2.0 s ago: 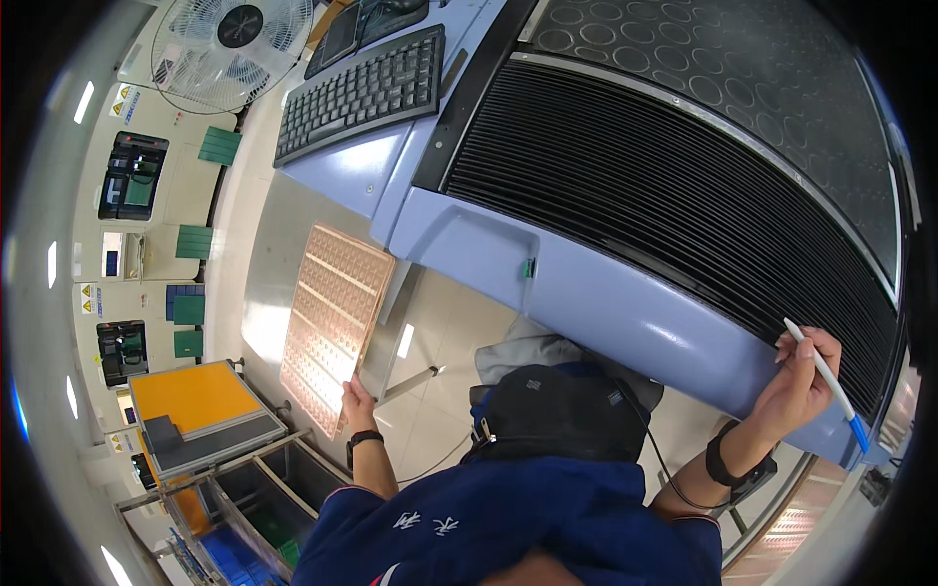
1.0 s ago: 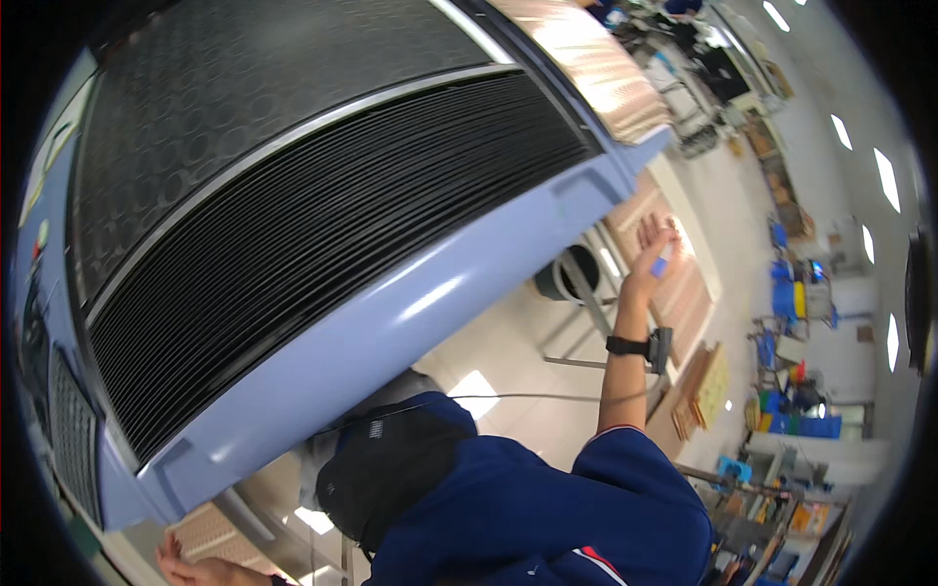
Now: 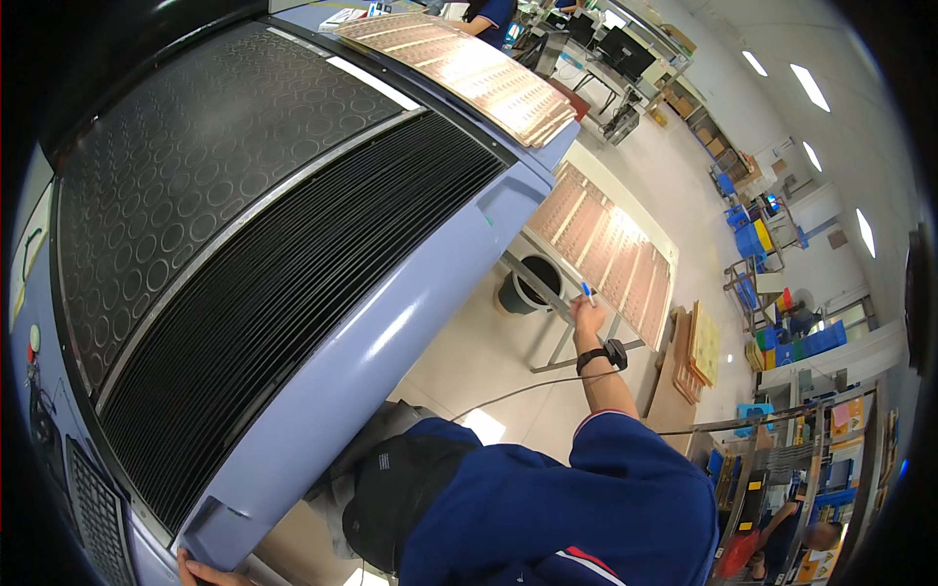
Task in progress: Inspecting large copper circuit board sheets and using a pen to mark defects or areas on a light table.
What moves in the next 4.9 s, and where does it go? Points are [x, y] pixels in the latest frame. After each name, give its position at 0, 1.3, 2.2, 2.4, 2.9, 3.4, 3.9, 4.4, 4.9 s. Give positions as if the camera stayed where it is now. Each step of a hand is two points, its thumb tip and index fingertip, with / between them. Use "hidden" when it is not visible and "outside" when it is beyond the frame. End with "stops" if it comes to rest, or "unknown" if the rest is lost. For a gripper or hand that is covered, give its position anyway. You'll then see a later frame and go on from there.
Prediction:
white pen with blue cap: [589, 294] [620, 201] [556, 290] [559, 276] [555, 278] [576, 283] [634, 305] [607, 297] [571, 290]
copper circuit board sheet: [608, 249] [297, 280] [179, 333] [222, 361] [229, 403] [243, 418] [274, 474] [275, 465] [257, 424]
left hand: [183, 558]/[184, 558] outside/[183, 472] [301, 549]/[235, 513] outside/[220, 575] outside outside outside outside outside
right hand: [584, 288]/[593, 291] [555, 148]/[528, 150] [481, 251]/[443, 249] [486, 247]/[447, 247] [481, 260]/[434, 259] [512, 258]/[455, 247] [583, 263]/[525, 241] [554, 258]/[497, 245] [520, 254]/[457, 245]

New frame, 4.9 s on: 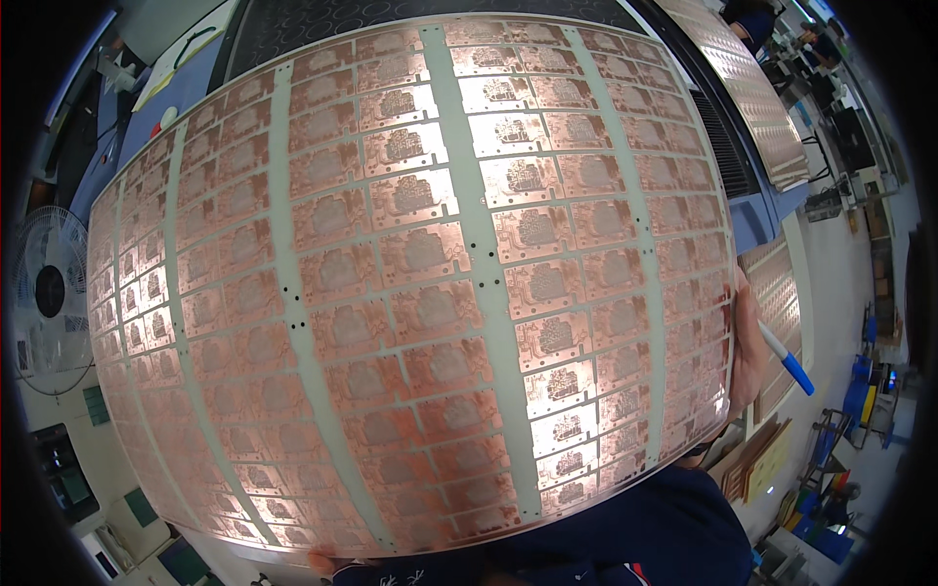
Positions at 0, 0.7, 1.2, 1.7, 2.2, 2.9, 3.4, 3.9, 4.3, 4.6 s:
white pen with blue cap: [781, 353] [840, 239] [831, 174] [773, 268] [766, 361] [849, 329] [812, 316] [703, 386] [677, 381] [779, 300]
copper circuit board sheet: [385, 286] [847, 81] [765, 69] [785, 99] stops
copper circuit board sheet: [777, 315] [777, 315] [777, 315] [777, 315] [823, 345] [718, 224] [476, 137] [359, 150] [328, 133] outside
left hand: [286, 552]/[270, 528] [269, 432]/[249, 383] [304, 394]/[294, 352] [177, 402]/[173, 378] [160, 349]/[158, 330] [269, 370]/[281, 269] [254, 375]/[273, 315] [401, 478]/[327, 388] [391, 455]/[315, 383] [415, 407]/[390, 315]
right hand: [759, 290]/[720, 246] [825, 170]/[811, 142] [805, 149]/[809, 144] [783, 262]/[794, 262] [775, 363]/[779, 358] [841, 259]/[825, 233] [788, 203]/[739, 189] [691, 319]/[645, 293] [645, 315]/[619, 317] [770, 227]/[758, 217]

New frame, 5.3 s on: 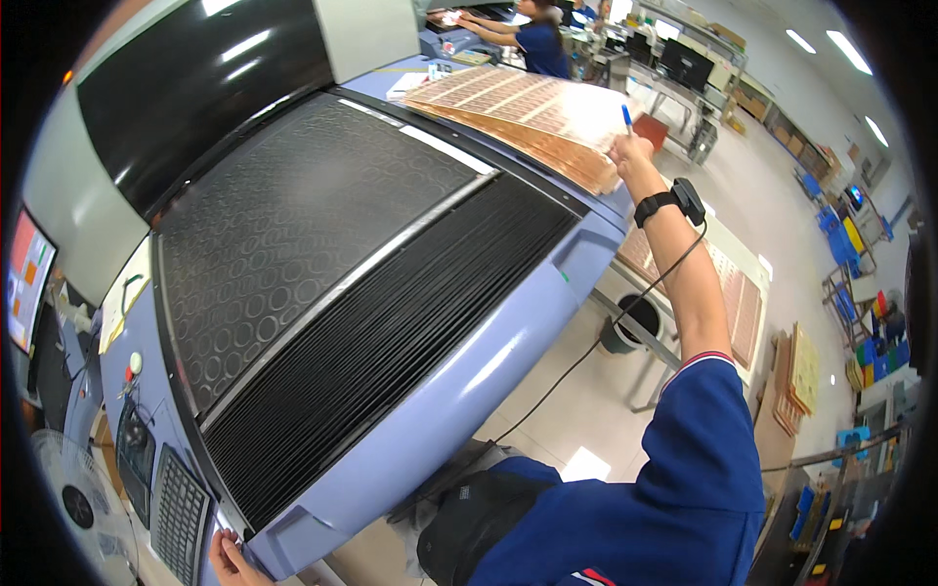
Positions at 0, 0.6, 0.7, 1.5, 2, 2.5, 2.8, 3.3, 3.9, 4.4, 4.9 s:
white pen with blue cap: [627, 122] [679, 342] [680, 352] [793, 347] [630, 387] [602, 371] [618, 309] [571, 353] [601, 344] [642, 359] [644, 360]
copper circuit board sheet: [525, 105] [474, 168] stops
copper circuit board sheet: [725, 293] [688, 281] [684, 291] [729, 196] [396, 262] [318, 339] [233, 391] [268, 429] [300, 446] [321, 469] [342, 487]
left hand: [225, 539]/[219, 531] [218, 545]/[215, 542] [217, 546]/[215, 543] [221, 554]/[221, 549] [272, 563]/[261, 545] [223, 544]/[239, 510] outside/[214, 549] outside/[299, 574] outside outside outside
right hand: [617, 132]/[611, 135] [675, 339]/[689, 325] [678, 346]/[692, 340] [778, 298]/[783, 288] [576, 345]/[567, 332] [534, 365]/[516, 359] [597, 275]/[525, 280] [500, 328]/[480, 343] [524, 334]/[500, 333] [574, 316]/[543, 305] [595, 319]/[551, 308]

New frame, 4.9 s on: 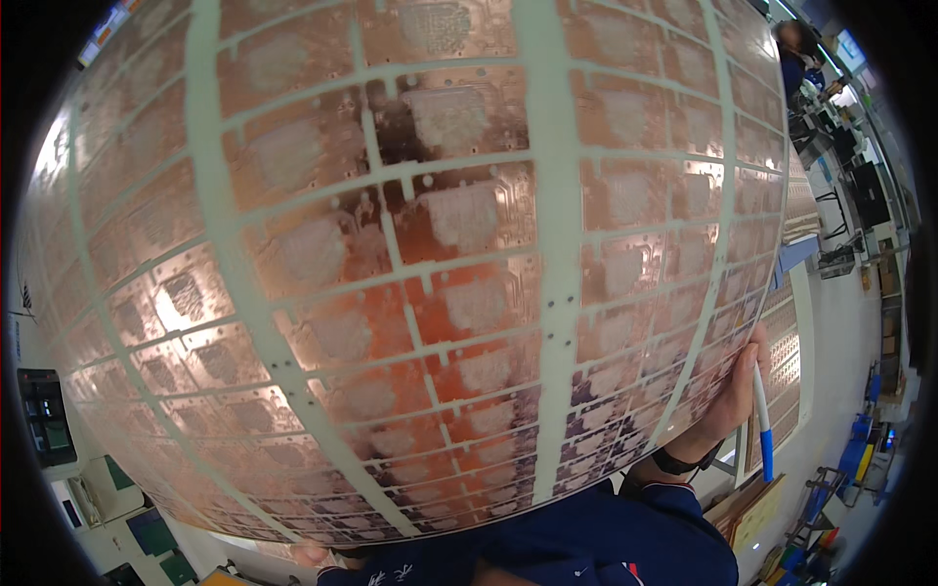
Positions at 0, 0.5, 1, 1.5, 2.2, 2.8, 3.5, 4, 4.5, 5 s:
white pen with blue cap: [764, 418] [767, 395] [764, 384] [777, 387] [790, 383] [794, 381] [728, 397] [813, 438] [851, 484] [814, 410]
copper circuit board sheet: [418, 344] [422, 290] [431, 282] [466, 238] [742, 104] [741, 129] stops
copper circuit board sheet: [784, 359] [784, 359] [784, 359] [784, 359] [784, 359] [784, 359] [776, 371] [863, 406] [787, 333] [524, 138]
left hand: [319, 551]/[263, 478] [320, 549]/[264, 476] [323, 547]/[272, 473] [316, 497]/[290, 427] [290, 443]/[280, 386] [284, 400]/[270, 351] [349, 395]/[343, 341] [328, 382]/[331, 338] [460, 430]/[475, 315] [322, 337]/[351, 308]
right hand: [756, 352]/[730, 312] [744, 326]/[710, 295] [729, 323]/[700, 294] [754, 321]/[729, 286] [805, 190]/[799, 186] [792, 367]/[790, 358] [733, 390]/[754, 386] [822, 446]/[828, 440] [874, 413]/[868, 402] [847, 324]/[841, 281]

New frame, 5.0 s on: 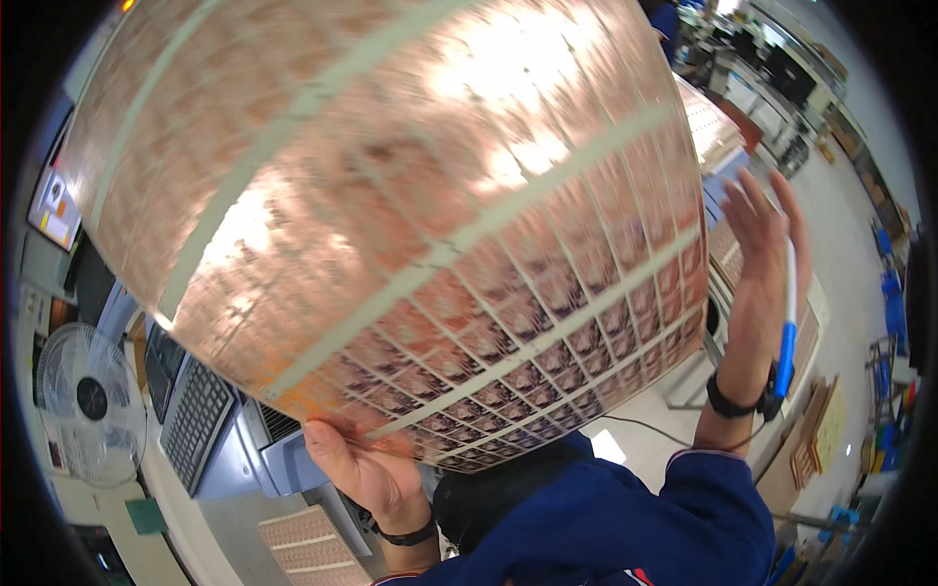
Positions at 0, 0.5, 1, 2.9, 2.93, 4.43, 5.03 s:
white pen with blue cap: [790, 315] [711, 355] [705, 351] [730, 334] [724, 340] [659, 354] [539, 327]
copper circuit board sheet: [403, 220] [386, 232] [361, 259] [619, 75] stops
copper circuit board sheet: [728, 256] [728, 256] [728, 256] [728, 256] [763, 274] [545, 135] [472, 78]
left hand: [307, 415]/[323, 390] [394, 450]/[364, 400] [426, 508]/[364, 430] [340, 479]/[338, 454] [338, 477]/[336, 454] [226, 438]/[225, 430] [229, 437]/[225, 427]
right hand: [777, 214]/[757, 179] [659, 289]/[635, 289] [652, 297]/[632, 292] [739, 308]/[752, 291] [731, 333]/[743, 317] [627, 257]/[578, 236] [488, 212]/[460, 235]

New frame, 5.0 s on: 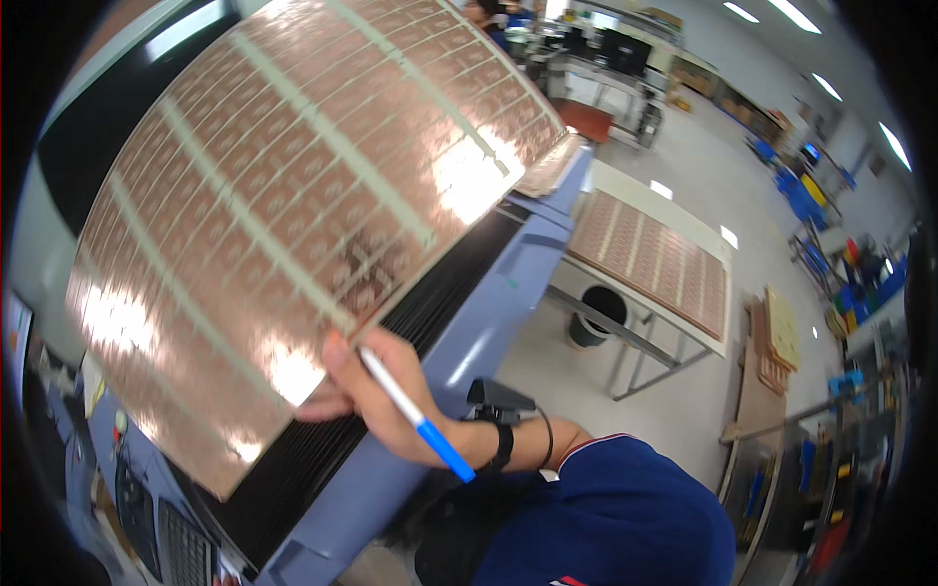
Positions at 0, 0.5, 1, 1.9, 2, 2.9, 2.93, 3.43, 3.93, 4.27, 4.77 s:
white pen with blue cap: [415, 415] [282, 382] [299, 383] [277, 387] [287, 372] [312, 261] [310, 262] [304, 268] [310, 257] [310, 285] [387, 251]
copper circuit board sheet: [293, 205] [215, 314] [225, 333] [213, 338] [213, 338] hidden hidden hidden hidden hidden hidden
left hand: [223, 584]/[216, 576] outside/[224, 580] outside/[225, 580] [210, 521]/[198, 515] [252, 440]/[250, 419] [296, 325]/[319, 319] [297, 322]/[319, 316] [302, 309]/[317, 297] [296, 304]/[324, 314] [281, 303]/[322, 333] [298, 296]/[341, 336]
right hand: [331, 337]/[322, 359] [255, 365]/[258, 337] [272, 377]/[292, 348] [246, 392]/[228, 360] [243, 388]/[220, 355] [300, 239]/[272, 274] [302, 238]/[274, 273] [286, 248]/[257, 282] [294, 248]/[270, 272] [271, 284]/[251, 304] [314, 267]/[344, 265]

